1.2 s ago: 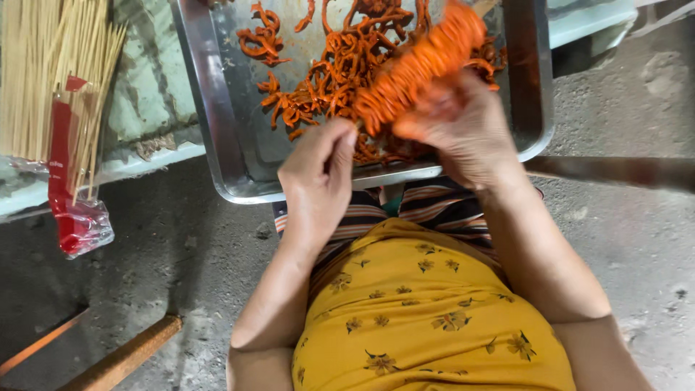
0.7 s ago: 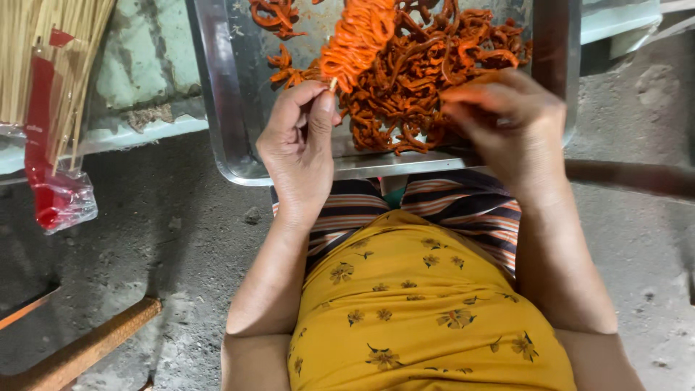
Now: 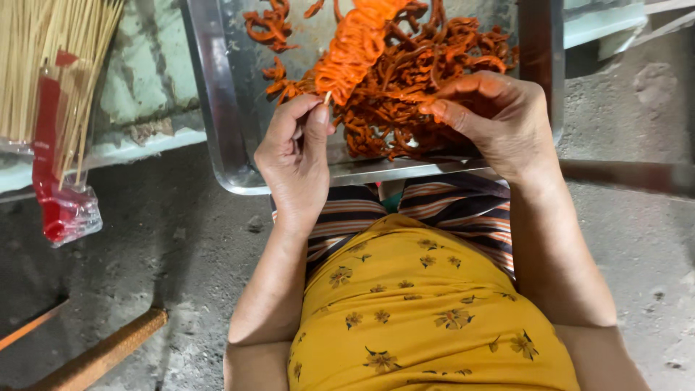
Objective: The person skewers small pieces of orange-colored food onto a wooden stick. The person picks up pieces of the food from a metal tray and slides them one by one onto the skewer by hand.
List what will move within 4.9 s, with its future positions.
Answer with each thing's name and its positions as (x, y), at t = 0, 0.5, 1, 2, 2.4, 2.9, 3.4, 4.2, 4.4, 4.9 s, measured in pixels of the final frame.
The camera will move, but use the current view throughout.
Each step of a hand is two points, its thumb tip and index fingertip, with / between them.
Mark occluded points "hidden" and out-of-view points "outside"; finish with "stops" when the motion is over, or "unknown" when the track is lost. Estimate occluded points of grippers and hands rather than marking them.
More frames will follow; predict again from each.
wooden skewer with orange food: (354, 46) (366, 35) (392, 59) (432, 98) (429, 96) (430, 95) (430, 91) (429, 93) (432, 91) (426, 95)
orange food strand: (415, 100) (460, 87) (507, 83) (499, 73) (499, 71) (500, 69) (493, 57) (493, 57) (500, 59) (485, 66)
left hand: (325, 112)/(320, 101) (324, 116)/(320, 108) (337, 126)/(334, 114) (364, 137)/(358, 129) (361, 138)/(356, 127) (361, 137)/(358, 128) stops
right hand: (440, 107)/(441, 95) (515, 98)/(515, 76) (551, 85)/(575, 64) (533, 47)/(525, 31) (533, 48)/(522, 34) (530, 49)/(519, 35) (513, 54)/(512, 33) (506, 62)/(513, 48) (521, 58)/(521, 46) (501, 64)/(500, 52)

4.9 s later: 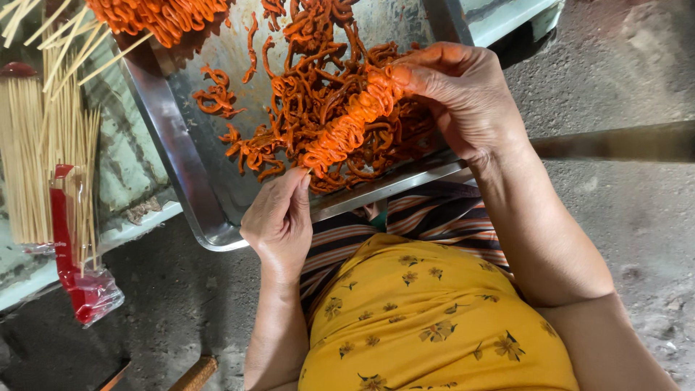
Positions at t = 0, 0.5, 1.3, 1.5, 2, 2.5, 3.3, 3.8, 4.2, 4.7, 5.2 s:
wooden skewer with orange food: (350, 123) (332, 115) (353, 118) (353, 119) (351, 119) (350, 117) (352, 118) (349, 117) (358, 133) (358, 139) (363, 137)
orange food strand: (396, 80) (376, 87) (407, 71) (406, 73) (402, 73) (399, 66) (402, 66) (397, 65) hidden hidden hidden
left hand: (307, 176)/(300, 169) (295, 179)/(286, 171) (304, 177)/(296, 170) (303, 177)/(295, 171) (304, 177)/(296, 169) (303, 176)/(295, 167) (303, 175)/(295, 168) (300, 175)/(293, 168) (307, 183)/(301, 178) (311, 192)/(305, 184) (315, 197)/(308, 190)
right hand: (408, 75)/(408, 62) (388, 118)/(385, 97) (427, 67)/(426, 53) (426, 63)/(427, 51) (423, 68)/(430, 50) (430, 72)/(419, 56) (420, 66)/(423, 53) (417, 72)/(420, 59) (416, 89)/(415, 77) (408, 92)/(404, 80) (408, 95)/(405, 79)

